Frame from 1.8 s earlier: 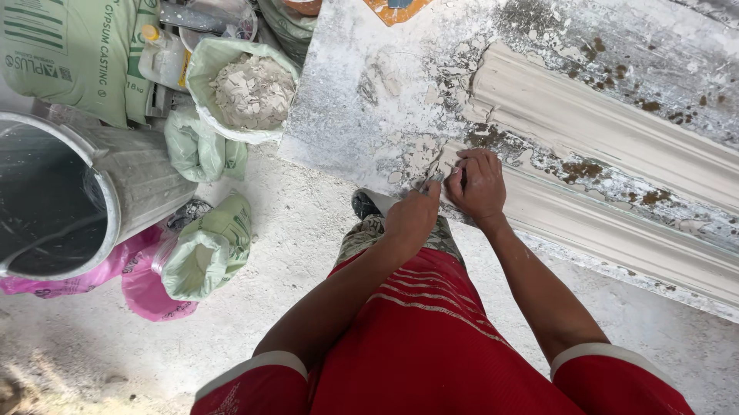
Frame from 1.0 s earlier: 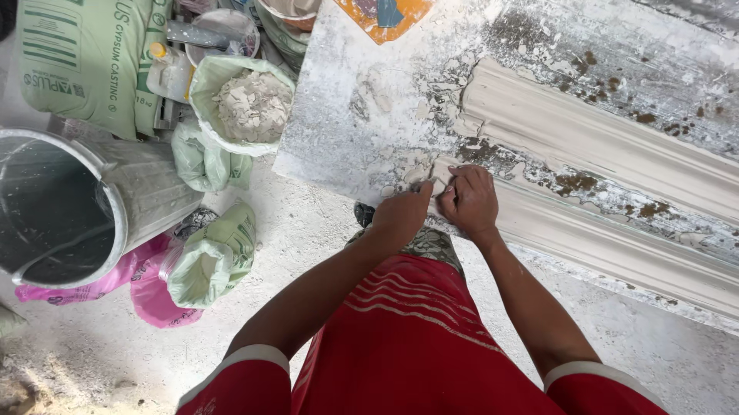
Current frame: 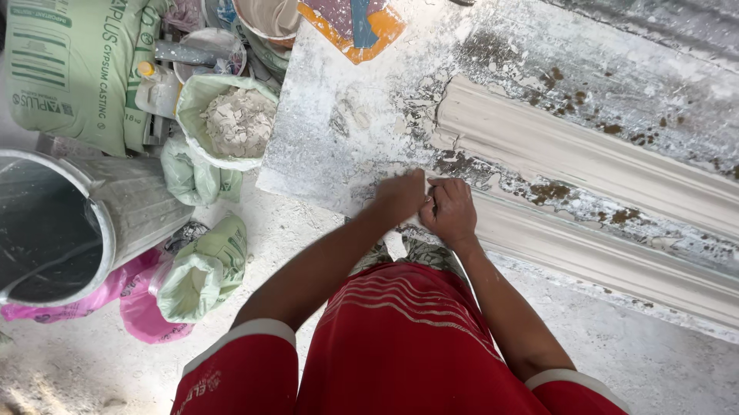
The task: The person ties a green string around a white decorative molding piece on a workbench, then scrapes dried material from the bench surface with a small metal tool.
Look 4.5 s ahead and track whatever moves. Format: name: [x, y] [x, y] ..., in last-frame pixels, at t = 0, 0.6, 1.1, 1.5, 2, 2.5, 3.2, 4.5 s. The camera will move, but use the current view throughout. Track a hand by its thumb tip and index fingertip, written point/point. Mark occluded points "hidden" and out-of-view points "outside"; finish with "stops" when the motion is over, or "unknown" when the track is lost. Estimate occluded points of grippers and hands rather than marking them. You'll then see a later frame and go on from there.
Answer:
small metal scraper tool: [414, 173] [423, 137] [428, 143] [440, 131] [441, 128] [444, 122] [438, 133] [430, 131]
left hand: [418, 188]/[412, 184] [416, 158]/[412, 146] [430, 157]/[425, 145] [436, 153]/[432, 139] [433, 158]/[431, 142] [444, 146]/[441, 145] [431, 161]/[428, 144] [424, 155]/[419, 147]
right hand: [431, 199]/[433, 198] [451, 103]/[447, 97] [425, 116]/[426, 111] [423, 102]/[420, 113] [441, 90]/[436, 111] [454, 92]/[432, 110] [447, 101]/[431, 107] [439, 105]/[447, 118]

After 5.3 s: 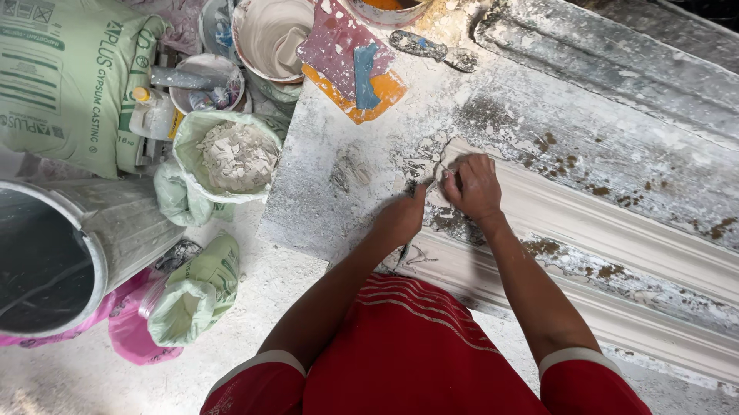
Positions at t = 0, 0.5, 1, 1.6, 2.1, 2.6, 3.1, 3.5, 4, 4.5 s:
small metal scraper tool: [430, 183] [440, 179] [428, 181] [426, 188] [429, 184] [424, 169] [426, 180] [428, 182] [431, 184] [434, 187]
left hand: [419, 207]/[418, 199] [437, 203]/[434, 192] [418, 201]/[417, 192] [420, 209]/[416, 203] [423, 203]/[417, 190] [418, 186]/[414, 180] [422, 199]/[421, 187] [424, 188]/[425, 170] [419, 192]/[419, 185] [423, 209]/[425, 192]
right hand: [448, 173]/[453, 169] [450, 174]/[452, 166] [453, 171]/[456, 162] [450, 172]/[453, 165] [444, 170]/[445, 163] [446, 159]/[446, 145] [445, 162]/[447, 159] [446, 163]/[447, 152] [449, 160]/[450, 155] [444, 168]/[444, 165]

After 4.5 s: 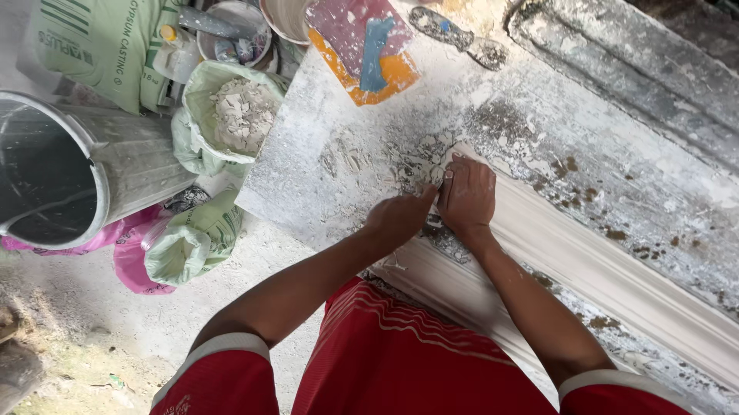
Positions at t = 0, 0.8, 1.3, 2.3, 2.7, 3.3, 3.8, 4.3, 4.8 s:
small metal scraper tool: [435, 188] [435, 170] [443, 179] hidden hidden [434, 172] [438, 177] [443, 182] [451, 176]
left hand: [418, 209]/[425, 191] [420, 188]/[421, 176] [430, 199]/[432, 191] [437, 196]/[436, 188] [452, 179]/[450, 174] [421, 198]/[421, 176] [419, 202]/[421, 186] [426, 198]/[432, 186] [438, 197]/[440, 185]
right hand: [450, 171]/[451, 167] [456, 160]/[459, 150] [457, 173]/[459, 166] [460, 170]/[461, 167] [462, 165]/[466, 162] [450, 168]/[465, 164] [452, 162]/[460, 181] [462, 169]/[467, 171] [465, 172]/[466, 167]

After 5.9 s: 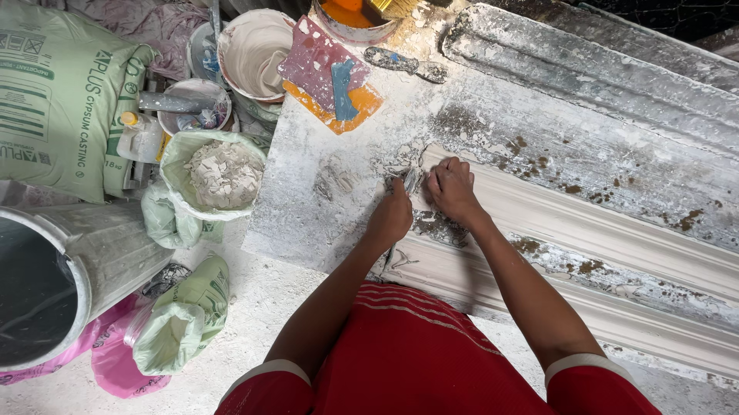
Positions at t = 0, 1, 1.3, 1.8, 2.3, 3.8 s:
small metal scraper tool: [409, 180] [418, 177] [406, 165] [415, 171] stops
left hand: [409, 198]/[400, 188] [410, 203]/[409, 192] [408, 177]/[397, 170] [405, 193]/[406, 184] [410, 193]/[408, 189] [418, 201]/[414, 191]
right hand: [425, 175]/[430, 176] [431, 175]/[433, 176] [430, 178]/[429, 179] [425, 185]/[433, 189] [431, 187]/[437, 185] [436, 189]/[437, 185]

